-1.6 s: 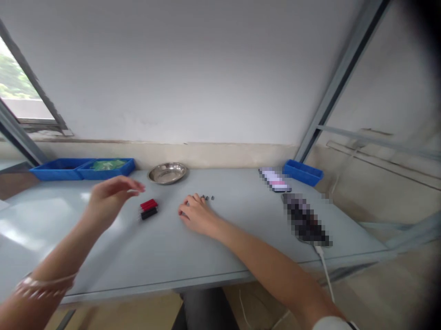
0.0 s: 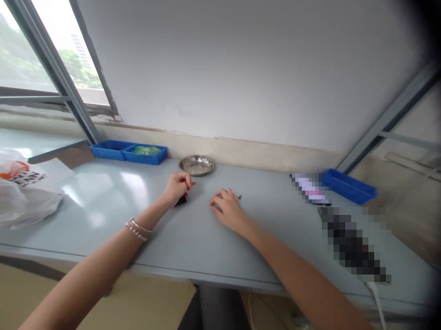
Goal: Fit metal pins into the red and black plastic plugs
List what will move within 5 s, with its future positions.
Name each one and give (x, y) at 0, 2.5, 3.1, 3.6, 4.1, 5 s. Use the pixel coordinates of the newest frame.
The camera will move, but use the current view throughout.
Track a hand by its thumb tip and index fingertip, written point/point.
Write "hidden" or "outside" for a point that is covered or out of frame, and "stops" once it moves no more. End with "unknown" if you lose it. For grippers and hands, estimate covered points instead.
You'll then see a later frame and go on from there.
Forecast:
left hand: (188, 187)/(188, 189) (178, 183)/(181, 188) (194, 201)/(196, 202) (192, 202)/(194, 203) (189, 196)/(189, 199) (187, 190)/(185, 195)
right hand: (214, 207)/(211, 207) (220, 203)/(213, 203) (224, 201)/(218, 201) (221, 206)/(215, 205) (215, 212)/(209, 213) (211, 211)/(207, 213)

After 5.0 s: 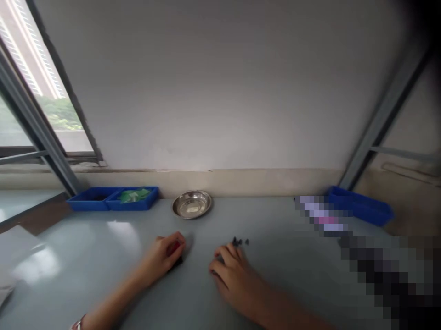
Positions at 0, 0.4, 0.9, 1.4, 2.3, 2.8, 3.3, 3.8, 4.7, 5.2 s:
black plastic plug: (177, 264) (177, 264) (177, 264) (177, 264) (179, 273) (216, 252) (215, 257) stops
metal pin: hidden hidden hidden hidden (219, 258) (228, 242) (224, 249) (226, 256) stops
left hand: (185, 245)/(183, 251) (186, 245)/(184, 250) (183, 246)/(179, 252) (182, 261)/(177, 264) (176, 276)/(179, 275) (215, 259)/(217, 257) (213, 262)/(218, 264) (213, 262)/(219, 258) stops
right hand: (217, 273)/(213, 277) (224, 262)/(219, 264) (237, 243)/(235, 241) (237, 245)/(236, 248) (220, 259)/(218, 262) (224, 244)/(224, 245) (220, 252)/(221, 253) (224, 260)/(222, 261) (220, 260)/(223, 261) (220, 262)/(228, 268)

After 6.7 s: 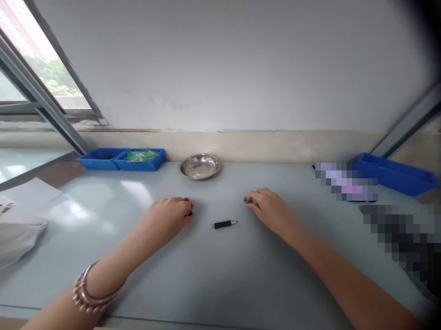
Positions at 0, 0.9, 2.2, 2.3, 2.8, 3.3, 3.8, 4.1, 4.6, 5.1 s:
black plastic plug: (189, 214) (187, 215) (221, 212) (221, 212) (222, 213) (221, 210) (221, 212) (221, 213) (221, 213) (223, 221)
metal pin: hidden (243, 200) (233, 210) (233, 211) (232, 212) (233, 209) (231, 211) (232, 211) (232, 212) (235, 219)
left hand: (187, 215)/(183, 219) (179, 216)/(179, 217) (214, 216)/(218, 211) (214, 216)/(218, 212) (213, 215)/(219, 212) (215, 214)/(219, 210) (216, 214)/(219, 211) (215, 216)/(220, 212) (216, 216)/(219, 211) (221, 227)/(223, 222)
right hand: (250, 204)/(249, 204) (246, 203)/(244, 204) (232, 213)/(231, 213) (232, 213)/(231, 214) (232, 212)/(231, 217) (230, 211)/(234, 217) (230, 212)/(234, 216) (229, 212)/(234, 217) (230, 212)/(235, 218) (250, 190)/(252, 198)

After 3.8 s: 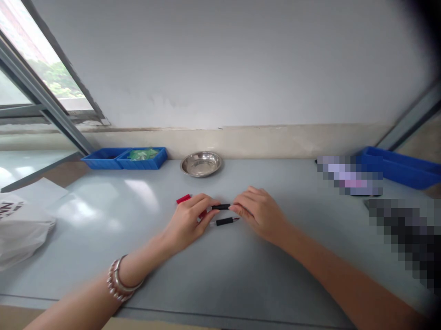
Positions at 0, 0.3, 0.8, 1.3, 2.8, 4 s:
black plastic plug: (225, 221) (225, 221) (225, 221) (225, 221) (181, 193) (183, 197)
black plastic plug: (221, 207) (222, 208) (222, 208) (225, 217) (180, 190) (181, 194)
metal pin: (236, 219) (236, 219) (236, 219) (236, 219) (191, 189) (193, 192)
metal pin: (232, 206) (233, 206) (234, 207) (236, 215) (189, 186) (190, 189)
left hand: (217, 210)/(220, 207) (217, 212)/(221, 208) (217, 211)/(220, 207) (222, 222)/(225, 218) (184, 190)/(180, 190) (188, 212)/(185, 212)
right hand: (231, 207)/(235, 211) (230, 208)/(235, 212) (231, 208)/(237, 214) (251, 185)/(253, 194) (256, 198)/(255, 196) (251, 193)/(248, 194)

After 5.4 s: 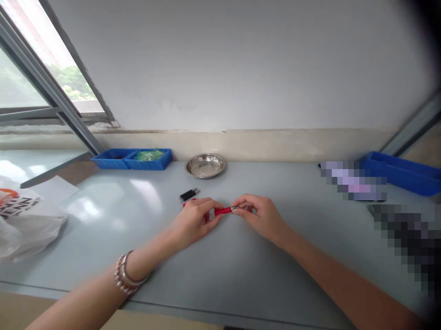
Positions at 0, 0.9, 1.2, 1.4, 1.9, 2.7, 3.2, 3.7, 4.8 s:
red plastic plug: (222, 211) (223, 211) (222, 211) (223, 212) (188, 181) (185, 188) (183, 193) stops
red plastic plug: (191, 205) (191, 205) (191, 205) (191, 205) (191, 205) (193, 205) (216, 214) (221, 214) (222, 214)
metal pin: (234, 208) (235, 209) (234, 209) (234, 211) (198, 179) (195, 185) (193, 189) stops
metal pin: hidden hidden hidden hidden (255, 201) (254, 194) (235, 208) (233, 211) (233, 212)
left hand: (220, 216)/(225, 212) (220, 215)/(225, 212) (220, 214)/(225, 211) (220, 214)/(223, 212) (189, 184)/(190, 183) (192, 208)/(188, 209) (215, 218)/(213, 215) (219, 219)/(221, 216) (220, 218)/(222, 215)
right hand: (235, 210)/(232, 209) (233, 210)/(233, 214) (233, 210)/(235, 216) (233, 212)/(235, 219) (252, 191)/(249, 193) (254, 197)/(252, 198) (236, 209)/(235, 207) (234, 215)/(233, 213) (232, 211)/(237, 220)

